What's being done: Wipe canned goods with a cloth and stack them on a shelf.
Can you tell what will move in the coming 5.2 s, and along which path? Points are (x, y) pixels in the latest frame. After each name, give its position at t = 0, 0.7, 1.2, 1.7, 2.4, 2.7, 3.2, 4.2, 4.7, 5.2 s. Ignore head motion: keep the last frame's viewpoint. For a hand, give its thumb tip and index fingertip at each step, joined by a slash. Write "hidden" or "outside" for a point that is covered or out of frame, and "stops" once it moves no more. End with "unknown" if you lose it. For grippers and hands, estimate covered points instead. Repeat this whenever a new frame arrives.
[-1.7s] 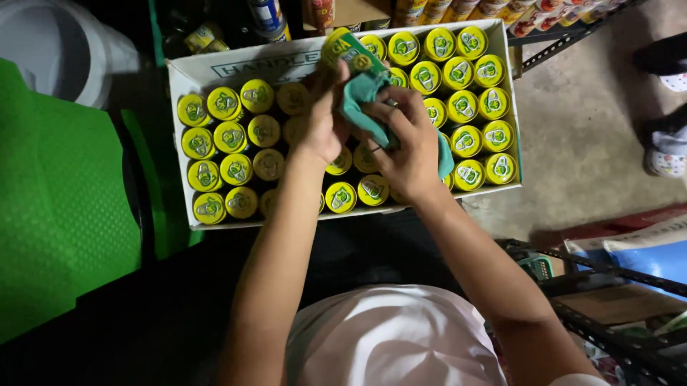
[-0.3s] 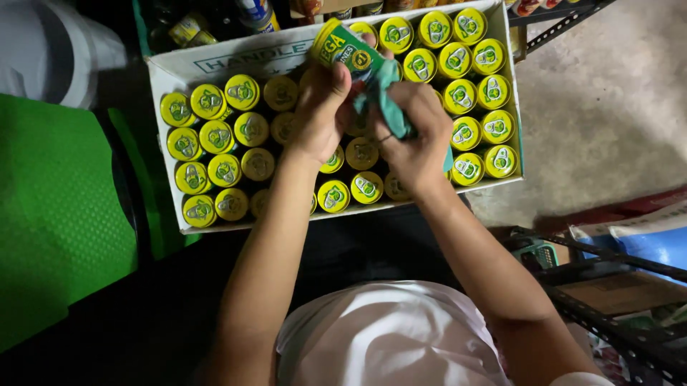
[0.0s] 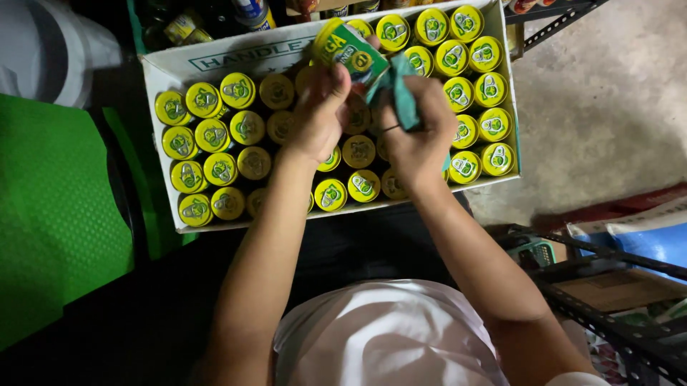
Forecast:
teal cloth: (400, 94) (386, 97) (379, 100) (387, 101) (412, 97) (456, 184) stops
yellow and green sardine can: (351, 53) (352, 83) (347, 80) (356, 79) (338, 58) (360, 66) (375, 27) outside outside outside
left hand: (346, 75)/(351, 59) (372, 98)/(377, 56) (376, 88)/(372, 52) (372, 93)/(365, 48) (335, 66)/(330, 45) (368, 82)/(356, 47) (375, 60)/outside outside outside outside
right hand: (385, 105)/(393, 87) (377, 111)/(387, 89) (374, 121)/(380, 90) (380, 117)/(387, 96) (399, 100)/(415, 72) (374, 114)/(394, 51) (387, 55)/outside outside outside (421, 38)/outside

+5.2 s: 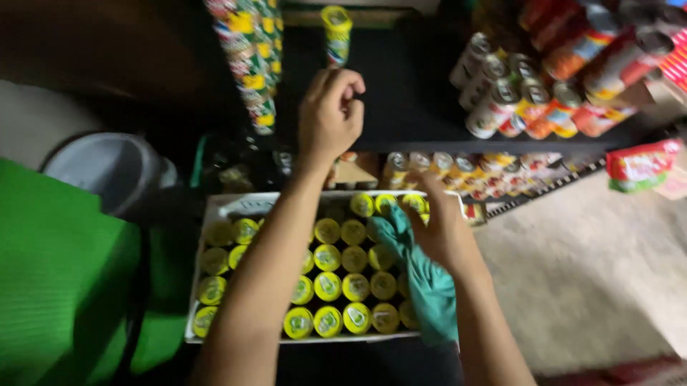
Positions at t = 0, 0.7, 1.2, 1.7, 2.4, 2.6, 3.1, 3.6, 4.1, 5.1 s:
teal cloth: (424, 277) (410, 234) (429, 252) (432, 245) (367, 238) (368, 235) (345, 238) (345, 240) (356, 238) (374, 213)
yellow and green sardine can: (363, 205) (363, 205) (355, 196) (350, 225) (354, 235) (351, 231) (355, 219) (355, 217) (358, 212) (351, 224)
left hand: (348, 102)/(357, 91) (379, 196)/(356, 178) (362, 194)/(349, 178) (333, 196)/(356, 184) (351, 217)/(359, 213) (342, 204)/(354, 204) (336, 194)/(358, 197) (342, 195)/(355, 198) (342, 211)/(351, 208) (336, 202)/(351, 189)
right hand: (404, 206)/(411, 169) (404, 252)/(415, 227) (422, 245)/(439, 228) (424, 241)/(443, 221) (359, 240)/(375, 224) (357, 241)/(372, 224) (345, 261)/(354, 243) (345, 260)/(354, 240) (358, 242)/(366, 224) (369, 220)/(381, 205)

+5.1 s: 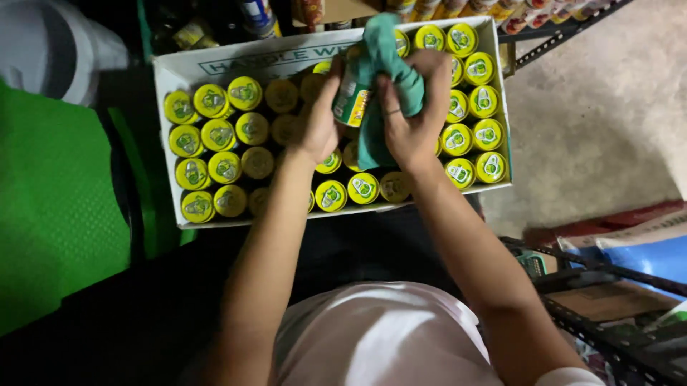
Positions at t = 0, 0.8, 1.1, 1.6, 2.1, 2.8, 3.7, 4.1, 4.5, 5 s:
teal cloth: (386, 80) (382, 99) (366, 98) (375, 93) (398, 96) (383, 119) (407, 115) (410, 110) (405, 115) (403, 121)
yellow and green sardine can: (355, 96) (337, 68) (343, 60) (339, 51) (345, 64) (348, 62) (383, 93) (384, 96) (382, 93) (378, 97)
left hand: (336, 72)/(355, 55) (313, 65)/(354, 56) (341, 63)/(362, 62) (329, 61)/(360, 55) (339, 69)/(362, 58) (349, 69)/(358, 46) (388, 103)/(399, 65) (387, 103)/(398, 68) stops
right hand: (379, 92)/(396, 70) (376, 111)/(379, 85) (353, 118)/(358, 95) (362, 117)/(368, 80) (385, 99)/(390, 71) (377, 123)/(376, 103) (408, 136)/(404, 107) (410, 126)/(406, 98) (403, 126)/(407, 106) (396, 128)/(408, 110)

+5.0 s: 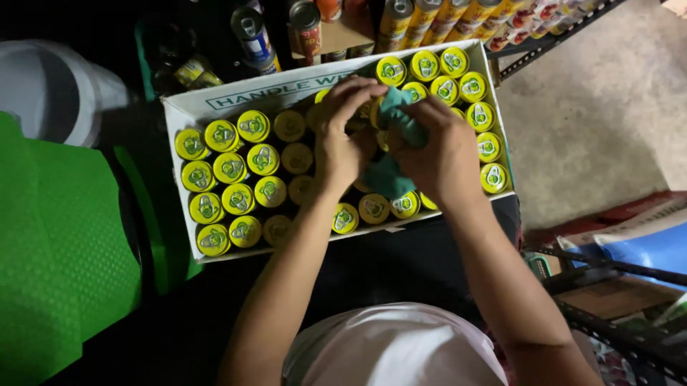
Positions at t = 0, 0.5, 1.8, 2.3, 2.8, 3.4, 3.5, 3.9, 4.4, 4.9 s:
teal cloth: (397, 131) (406, 156) (435, 155) stops
yellow and green sardine can: (371, 110) (372, 106) (373, 86) (415, 90) (403, 88) outside outside outside outside outside
left hand: (383, 118)/(388, 87) (374, 121)/(378, 75) (375, 109)/(351, 59) (379, 111)/(378, 85) (385, 114)/(374, 80) (394, 19)/outside outside outside outside outside
right hand: (391, 139)/(402, 121) (403, 141)/(405, 118) (378, 137)/(395, 71) (395, 127)/(412, 65) (388, 124)/(418, 46) (387, 37)/outside outside outside outside outside

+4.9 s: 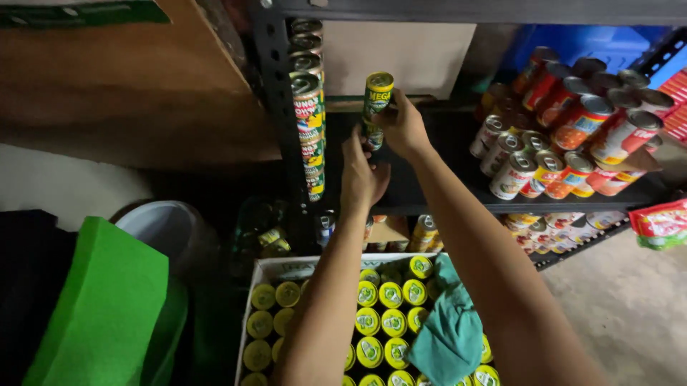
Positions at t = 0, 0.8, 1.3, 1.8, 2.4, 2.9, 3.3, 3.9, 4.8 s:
teal cloth: (448, 330) (448, 330) (445, 326) (445, 326) (446, 326) (442, 323) (441, 317) (433, 307) (418, 297)
yellow and green sardine can: (377, 96) (380, 111) hidden hidden hidden hidden hidden hidden hidden
yellow and green sardine can: hidden hidden hidden hidden hidden hidden (397, 280) (397, 307) (399, 311)
left hand: (384, 167)/(361, 132) (372, 163)/(364, 148) (395, 235)/(397, 235) (382, 275)/(365, 275) (361, 280)/(350, 280) (364, 282)/(357, 280) (386, 299)/(371, 286) (385, 296)/(390, 287) (392, 290)/(400, 292)
right hand: (372, 118)/(380, 96) (398, 210)/(414, 178) (440, 306)/(454, 282) (444, 308)/(456, 286) (443, 310)/(454, 287) (440, 306)/(450, 286) (443, 304)/(452, 281) (436, 296)/(443, 285) (413, 296)/(412, 286)

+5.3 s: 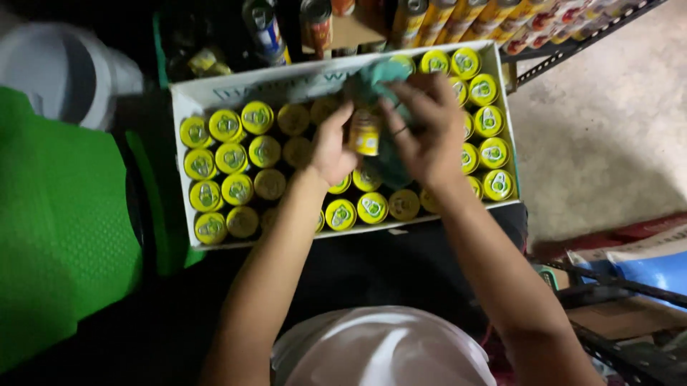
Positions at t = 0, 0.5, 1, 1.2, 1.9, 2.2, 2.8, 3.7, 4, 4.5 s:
teal cloth: (389, 102) (380, 109) (391, 103) (359, 122) (366, 135) (369, 121) (356, 144) (363, 137) (392, 116) (367, 132)
yellow and green sardine can: (366, 125) (359, 128) (368, 134) (371, 116) (378, 115) (375, 116) (376, 118) (376, 119) (368, 143) (343, 91)
left hand: (352, 100)/(367, 102) (348, 110)/(364, 115) (359, 106)/(375, 110) (340, 98)/(373, 103) (359, 93)/(380, 108) (357, 117)/(371, 122) (361, 119)/(372, 124) (351, 104)/(379, 121) (360, 113)/(377, 118) (333, 90)/(361, 91)
right hand: (380, 108)/(381, 89) (370, 115)/(371, 97) (380, 110)/(386, 100) (352, 158)/(358, 146) (361, 149)/(377, 141) (356, 144)/(371, 138) (352, 171)/(361, 158) (358, 169)/(365, 155) (379, 126)/(394, 118) (363, 153)/(366, 136)

